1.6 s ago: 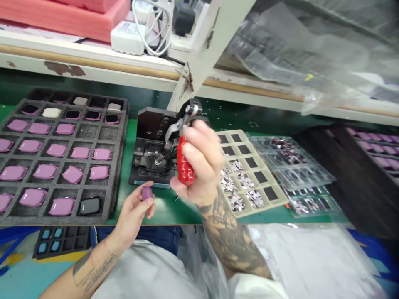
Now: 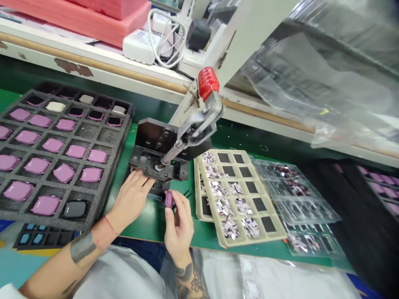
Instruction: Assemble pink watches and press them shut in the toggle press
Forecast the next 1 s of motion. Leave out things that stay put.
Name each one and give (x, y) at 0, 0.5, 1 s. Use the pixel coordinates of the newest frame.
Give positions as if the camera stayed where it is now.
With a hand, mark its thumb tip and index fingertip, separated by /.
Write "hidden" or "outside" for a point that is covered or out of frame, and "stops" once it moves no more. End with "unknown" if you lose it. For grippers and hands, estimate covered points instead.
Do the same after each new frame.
pink watch case: (142, 191) (146, 175) (146, 175)
pink watch case: (169, 199) (162, 206) (83, 130)
left hand: (148, 187)/(158, 179) (154, 209)/(161, 197) (81, 131)/(85, 128)
right hand: (170, 207)/(171, 191) (161, 214)/(162, 202) (252, 69)/(222, 29)

